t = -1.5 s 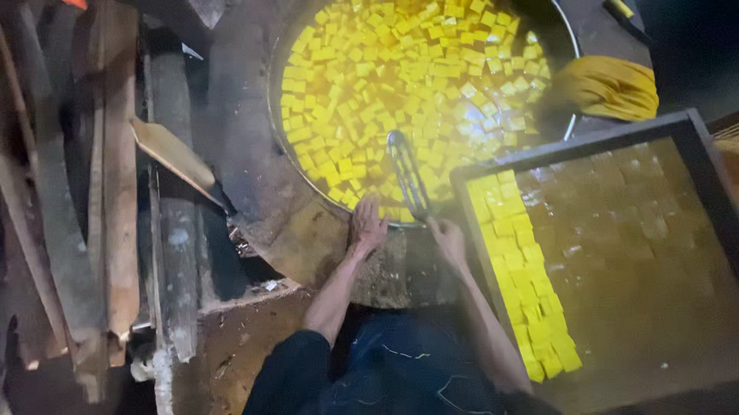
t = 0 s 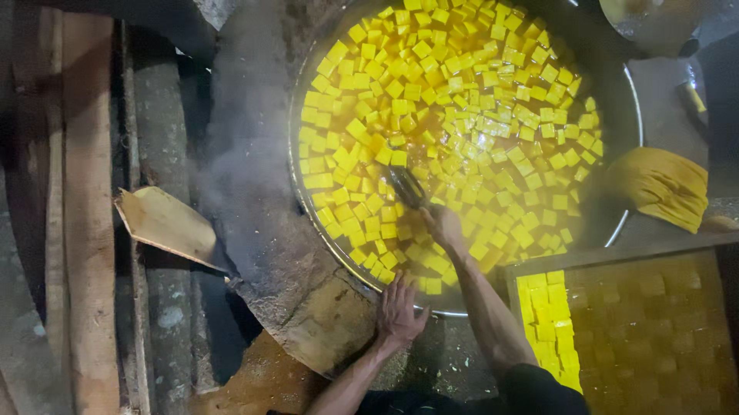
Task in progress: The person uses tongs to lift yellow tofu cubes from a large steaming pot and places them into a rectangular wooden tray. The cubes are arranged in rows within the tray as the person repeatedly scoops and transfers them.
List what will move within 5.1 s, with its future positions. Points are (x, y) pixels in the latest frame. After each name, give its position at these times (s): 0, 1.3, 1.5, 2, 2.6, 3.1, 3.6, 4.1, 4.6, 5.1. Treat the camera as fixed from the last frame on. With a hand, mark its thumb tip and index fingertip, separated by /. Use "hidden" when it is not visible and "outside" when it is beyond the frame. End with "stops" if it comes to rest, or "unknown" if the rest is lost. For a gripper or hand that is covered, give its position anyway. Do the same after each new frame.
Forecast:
long slotted metal spatula: (409, 188) (425, 193) (439, 182) (620, 350) (609, 346) (610, 363) (569, 287) (422, 230) (418, 205) (395, 169)
row of yellow tofu cubes: hidden (426, 158) (441, 147) (625, 310) (574, 300) (568, 295) (564, 291) stops
left hand: (427, 309)/(412, 278) (417, 309)/(414, 281) (413, 305)/(410, 279) (481, 297)/(481, 276) (571, 282)/(598, 276) (568, 332)/(575, 312) (476, 275)/(479, 263) (385, 273)/(374, 255) stops
right hand: (421, 210)/(427, 213) (426, 220)/(426, 228) (440, 228)/(438, 228) (618, 407)/(619, 399) (597, 402)/(608, 408) outside (552, 360)/(545, 357) (437, 271)/(444, 277) (427, 234)/(436, 237) (405, 200)/(407, 210)

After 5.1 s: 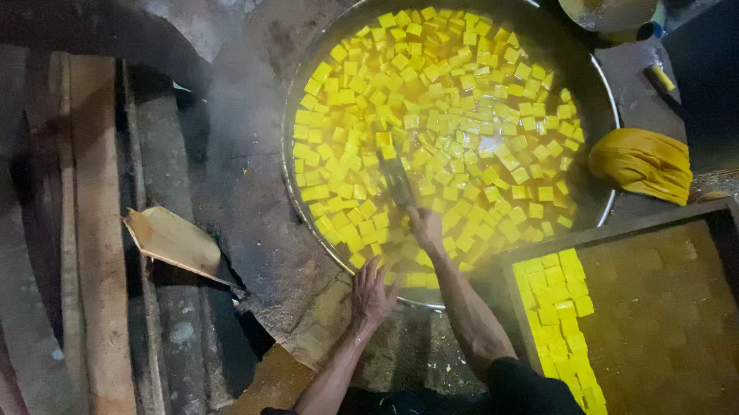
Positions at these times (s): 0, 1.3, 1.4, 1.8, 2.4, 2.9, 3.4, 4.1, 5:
long slotted metal spatula: (396, 179) (421, 223) (416, 217) (404, 189) (434, 240) (432, 185) (611, 345) (634, 384) (441, 257)
row of yellow tofu cubes: hidden hidden hidden (395, 165) (426, 219) (430, 159) (590, 305) (588, 337) (591, 358)
left hand: (398, 281)/(385, 260) (396, 280)/(385, 262) (394, 278)/(385, 261) (391, 282)/(383, 260) (395, 282)/(384, 264) (393, 286)/(383, 270) (505, 318)/(505, 300) (574, 309)/(590, 304) (387, 281)/(383, 264)
right hand: (408, 208)/(411, 218) (433, 253)/(438, 254) (427, 241)/(433, 245) (417, 213)/(423, 219) (444, 267)/(448, 270) (440, 235)/(437, 231) (628, 406)/(630, 398) outside (460, 297)/(463, 300)

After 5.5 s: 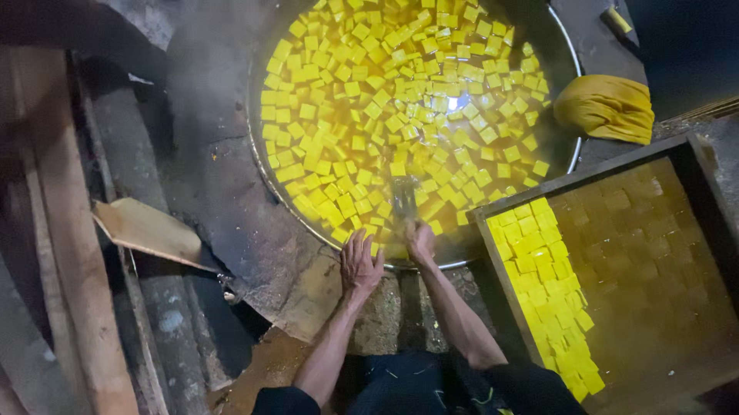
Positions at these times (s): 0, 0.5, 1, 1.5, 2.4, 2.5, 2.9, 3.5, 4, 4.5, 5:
long slotted metal spatula: (403, 196) (403, 181) (403, 172) (416, 154) (622, 330) (643, 358) (652, 372) (677, 364) (622, 334) (425, 209) (414, 181)
row of yellow tofu cubes: hidden (401, 159) (402, 152) (408, 124) (599, 290) (621, 321) (609, 344) (609, 339) (611, 346) (613, 353) (613, 353)
left hand: (381, 250)/(370, 235) (382, 247)/(370, 233) (381, 247)/(370, 231) (384, 249)/(371, 234) (469, 270)/(468, 253) (496, 281)/(498, 264) (533, 307)/(536, 292) (618, 355)/(633, 339) (537, 320)/(541, 300) (392, 248)/(374, 230) (397, 245)/(378, 228)
right hand: (405, 218)/(407, 227) (411, 208)/(409, 216) (413, 216)/(411, 224) (422, 184)/(427, 184) (649, 396)/(652, 389) outside outside outside (630, 406)/(632, 401) (447, 246)/(450, 255) (423, 209)/(425, 219)

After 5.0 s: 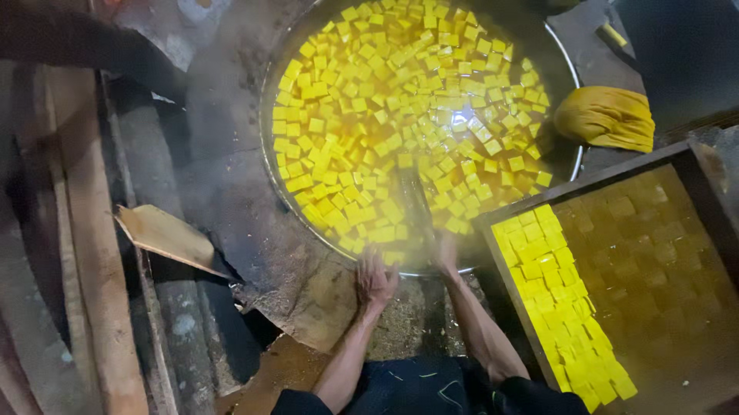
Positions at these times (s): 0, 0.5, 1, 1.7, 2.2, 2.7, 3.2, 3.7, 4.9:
long slotted metal spatula: (415, 199) (405, 197) (396, 184) (388, 164) (427, 206) (420, 187) (427, 179) (417, 192) (603, 273)
row of yellow tofu cubes: hidden hidden hidden hidden (423, 187) (417, 165) (428, 154) (406, 164) (575, 230)
left hand: (397, 263)/(379, 246) (399, 262)/(381, 242) (400, 261)/(381, 242) (399, 264)/(379, 244) (396, 268)/(381, 247) (396, 266)/(382, 247) (395, 265)/(382, 247) (399, 265)/(383, 247) (544, 252)/(550, 229)
right hand: (423, 227)/(426, 237) (413, 218)/(419, 220) (413, 206)/(417, 220) (402, 192)/(408, 198) (437, 244)/(440, 251) (424, 218)/(427, 225) (433, 232)/(434, 232) (427, 213)/(430, 218) (615, 321)/(617, 321)

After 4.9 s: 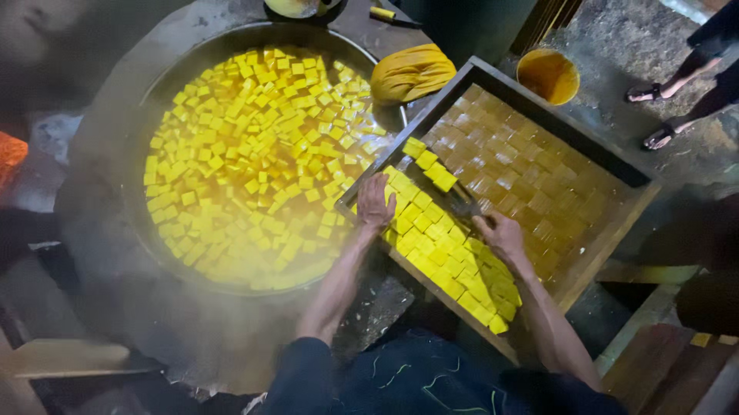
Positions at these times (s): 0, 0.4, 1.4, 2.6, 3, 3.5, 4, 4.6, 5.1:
long slotted metal spatula: (449, 186) (457, 179) (298, 217) (281, 188) (295, 198) (283, 202) (264, 191) (274, 204) (267, 200)
row of yellow tofu cubes: hidden hidden hidden (263, 169) (263, 178) (263, 189) (236, 173) (265, 201) (251, 196)
left hand: (393, 194)/(385, 173) (403, 160)/(414, 143) (272, 267)/(257, 256) (279, 250)/(263, 243) (289, 81)/(266, 33) (259, 258)/(250, 253) (267, 260)/(250, 253) (271, 264)/(261, 259) (243, 273)/(236, 273)
right hand: (475, 218)/(483, 218) (478, 232)/(489, 228) (327, 235)/(338, 241) (303, 214)/(307, 222) (316, 220)/(322, 228) (310, 224)/(324, 226) (287, 210)/(298, 213) (304, 229)/(316, 219) (263, 258)/(277, 254)

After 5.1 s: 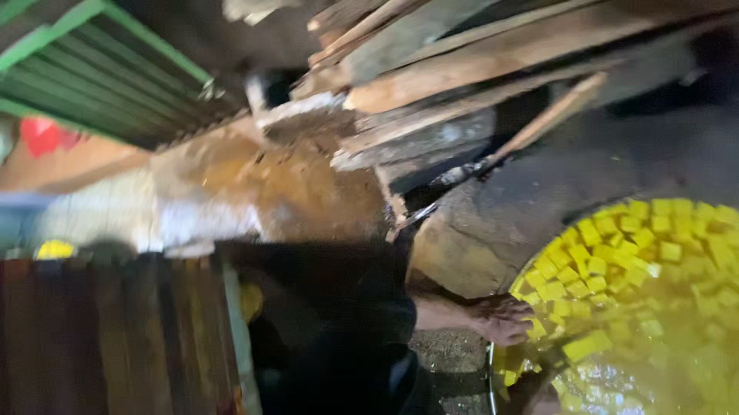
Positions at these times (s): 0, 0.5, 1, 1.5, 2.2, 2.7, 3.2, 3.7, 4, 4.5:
long slotted metal spatula: (607, 368) (630, 392) (658, 406) outside outside outside (582, 398) (585, 361) (604, 349) (616, 354)
row of yellow tofu cubes: (626, 368) (661, 394) (690, 412) outside outside outside hidden hidden hidden hidden
left hand: (527, 305)/(530, 295) (525, 292)/(529, 281) (523, 318)/(530, 311) outside outside outside (535, 346)/(553, 336) (542, 354)/(558, 337) stops
right hand: (531, 322)/(525, 330) (558, 315)/(548, 321) outside outside outside outside outside (555, 383)/(540, 386) (573, 362)/(558, 363) (584, 374)/(569, 378)

